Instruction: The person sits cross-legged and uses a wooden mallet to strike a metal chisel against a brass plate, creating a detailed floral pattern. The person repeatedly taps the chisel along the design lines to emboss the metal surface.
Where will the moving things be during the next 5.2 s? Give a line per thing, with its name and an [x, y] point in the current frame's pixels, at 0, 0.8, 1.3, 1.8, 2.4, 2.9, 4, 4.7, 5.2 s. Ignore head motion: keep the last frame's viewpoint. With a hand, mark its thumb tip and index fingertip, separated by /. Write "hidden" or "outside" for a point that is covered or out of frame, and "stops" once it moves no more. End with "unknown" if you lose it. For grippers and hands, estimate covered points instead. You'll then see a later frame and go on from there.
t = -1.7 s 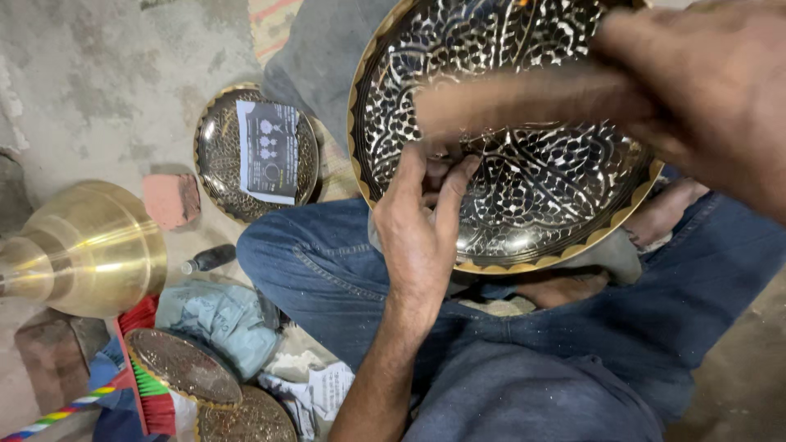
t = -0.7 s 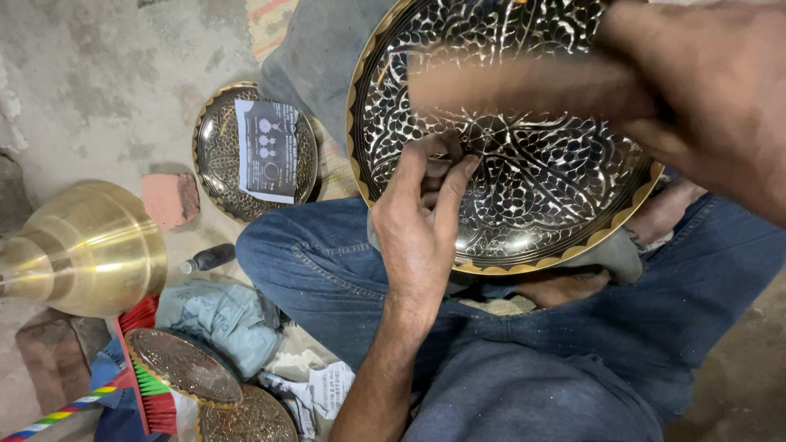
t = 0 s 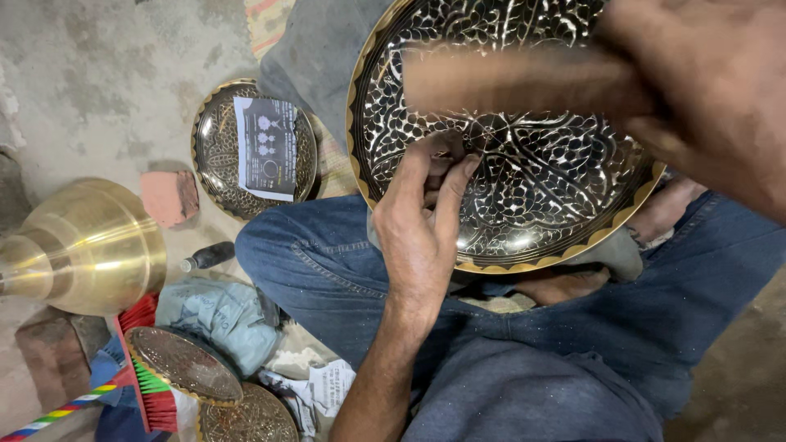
large engraved black and brass plate: [506, 117] [506, 117] [506, 117] [506, 117] [506, 117] [498, 114] [474, 92] [473, 102] [473, 102]
wooden mallet block: [528, 81] [550, 112] [553, 46] [561, 122] [664, 68] [681, 148] [651, 13] [594, 76] [598, 48]
small metal chisel: [456, 147] [456, 157] [458, 148] [459, 160] [391, 199] [373, 200] [486, 99] [492, 112] [490, 110]
left hand: [464, 166]/[448, 147] [465, 167]/[444, 140] [466, 166]/[452, 138] [462, 170]/[445, 135] [413, 197]/[389, 174] [398, 199]/[374, 175] [502, 120]/[486, 91] [492, 134]/[487, 99] [494, 137]/[482, 102]
right hand: [622, 119]/[606, 56] [635, 135]/[614, 72] [624, 133]/[619, 62] [638, 156]/[635, 86] [659, 162]/[679, 128] [606, 198]/[657, 144] [618, 96]/[657, 34] [679, 107]/[661, 39] [660, 81]/[672, 31]

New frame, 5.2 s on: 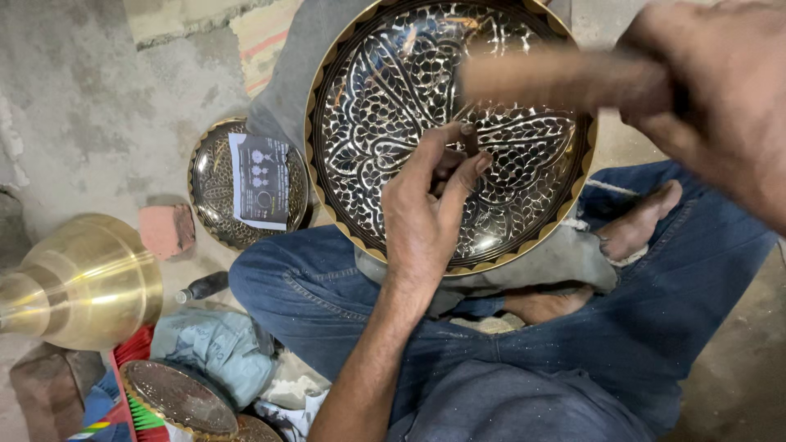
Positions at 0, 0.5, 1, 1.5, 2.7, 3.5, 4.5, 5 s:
wooden mallet block: [565, 80] [553, 99] [559, 85] [563, 111] [571, 114] [590, 77] [581, 118] [595, 82]
left hand: [475, 163]/[462, 131] [477, 165]/[465, 133] [482, 165]/[467, 131] [476, 163]/[468, 129] [481, 167]/[470, 126] [483, 167]/[475, 128] stops
right hand: [624, 108]/[629, 64] [625, 116]/[627, 82] [622, 117]/[629, 75] [635, 124]/[634, 80] [634, 148]/[632, 101] [632, 133]/[634, 66] [655, 158]/[645, 109] [632, 142]/[639, 81]

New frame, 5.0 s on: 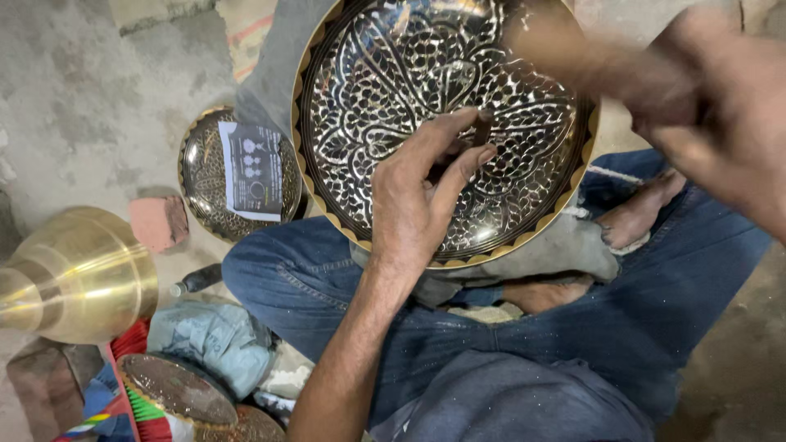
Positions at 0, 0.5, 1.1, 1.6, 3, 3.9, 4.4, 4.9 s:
wooden mallet block: [596, 64] [606, 81] [591, 126] [706, 62] [668, 88] [658, 108] [631, 134] [630, 127]
small metal chisel: [481, 128] [455, 119] [483, 120] [480, 129] [494, 123] [498, 125] [502, 128] [493, 136]
left hand: [481, 157]/[472, 117] [470, 149]/[462, 116] [484, 149]/[485, 115] [482, 156]/[483, 119] [490, 159]/[494, 114] [493, 158]/[501, 113] [493, 160]/[503, 112] [490, 165]/[498, 123]
right hand: [632, 126]/[641, 62] [654, 137]/[662, 87] [627, 179]/[635, 111] [640, 88]/[692, 31] [631, 149]/[690, 129] [632, 163]/[669, 120] [633, 194]/[656, 152] [646, 185]/[676, 163]

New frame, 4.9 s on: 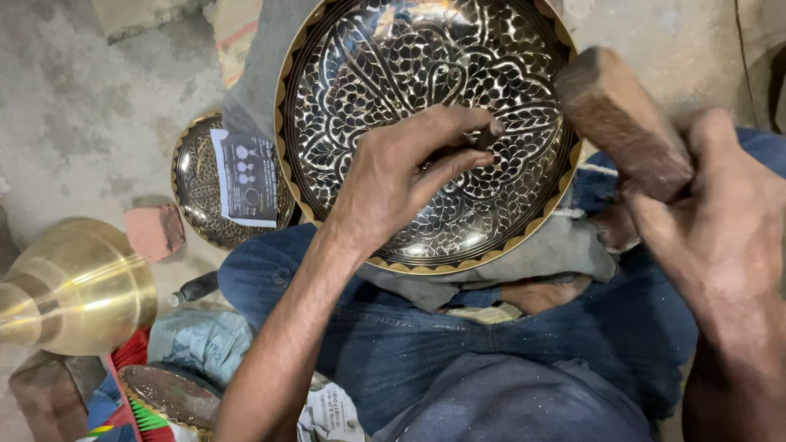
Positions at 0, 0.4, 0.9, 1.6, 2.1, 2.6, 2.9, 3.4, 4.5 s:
wooden mallet block: [624, 123] [723, 85] [650, 91] [642, 105] [584, 145] [591, 154] [665, 143] [661, 139] [653, 143]
small metal chisel: [486, 136] [485, 123] [487, 125] [494, 129] [496, 132] [501, 134] [504, 135] [513, 136] [487, 116]
left hand: [484, 165]/[491, 123] [477, 158]/[483, 112] [483, 160]/[489, 113] [485, 163]/[494, 117] [486, 161]/[498, 120] [493, 166]/[504, 122] [491, 164]/[508, 121] [499, 169]/[518, 121] [486, 150]/[501, 112]
right hand: [642, 180]/[672, 158] [629, 136]/[661, 106] [613, 145]/[663, 128] [617, 192]/[646, 150] [626, 205]/[652, 174] [616, 189]/[632, 142] [620, 181]/[674, 152] [615, 202]/[667, 165] [635, 196]/[684, 159]

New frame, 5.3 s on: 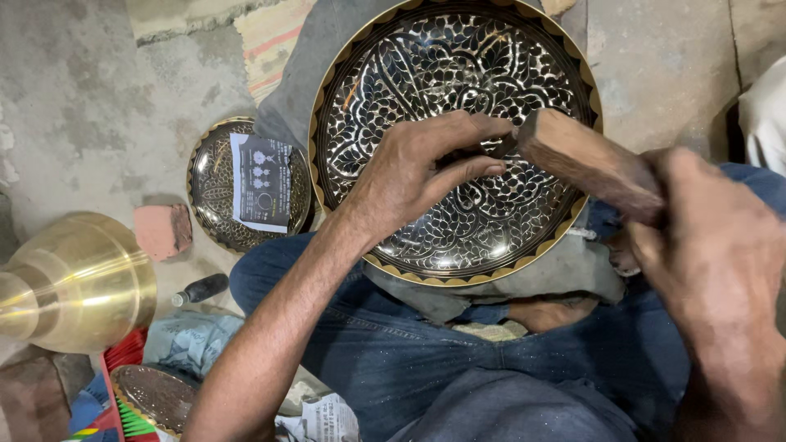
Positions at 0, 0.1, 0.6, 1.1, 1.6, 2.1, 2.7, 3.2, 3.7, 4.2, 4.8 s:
wooden mallet block: [592, 166] [669, 143] [664, 151] [595, 184] [642, 178] [639, 187] [687, 202] [671, 198] [604, 217] [622, 236] [645, 196]
small metal chisel: [505, 145] [507, 145] [510, 148] [512, 152] [516, 155] [520, 158] [522, 166] [521, 171] [524, 179] [529, 191] [433, 158]
left hand: [494, 174]/[509, 135] [496, 174]/[511, 135] [499, 177]/[513, 140] [498, 177]/[518, 140] [500, 183]/[523, 143] [503, 187]/[528, 146] [503, 189]/[530, 152] [504, 192]/[533, 157] [506, 198]/[539, 168] [507, 206]/[544, 182] [451, 171]/[457, 142]
right hand: [621, 203]/[658, 159] [637, 194]/[677, 169] [620, 205]/[680, 178] [631, 238]/[653, 196] [616, 221]/[661, 183] [617, 233]/[658, 196] [622, 227]/[666, 199] [627, 243]/[671, 207] [630, 256]/[653, 218] [636, 256]/[667, 222] [621, 249]/[678, 202]

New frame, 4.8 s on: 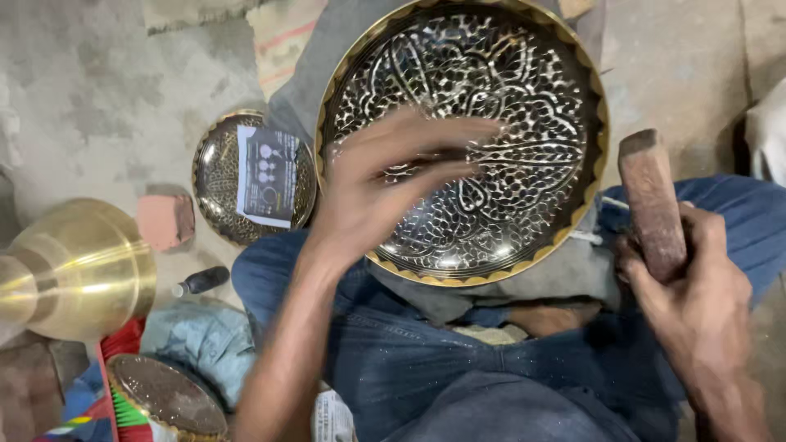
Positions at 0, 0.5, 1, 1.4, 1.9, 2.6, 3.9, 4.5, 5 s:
large engraved black and brass plate: [462, 141] [466, 129] [468, 120] [457, 127] [450, 134] [454, 131] [509, 121] stops
wooden mallet block: [652, 205] [654, 315] [654, 315] [654, 315] [654, 315] [654, 315] [631, 267] [592, 122] [599, 63]
small metal chisel: [442, 157] [331, 230] [341, 217] [339, 224] [340, 230] [333, 229] [483, 129] [490, 134] [495, 132]
left hand: [460, 171]/[467, 142] [345, 216]/[329, 200] [356, 207]/[337, 187] [355, 211]/[337, 188] [353, 215]/[334, 193] [344, 212]/[327, 189] [495, 151]/[484, 122] [505, 153]/[492, 118] [505, 158]/[492, 125]
right hand: [626, 257]/[685, 212] [609, 279]/[656, 219] [481, 274]/[496, 181] [472, 277]/[480, 186] [506, 233]/[524, 136] [608, 188]/[644, 157] [623, 295]/[656, 275] [668, 180]/[675, 105] [654, 134]/[677, 73]

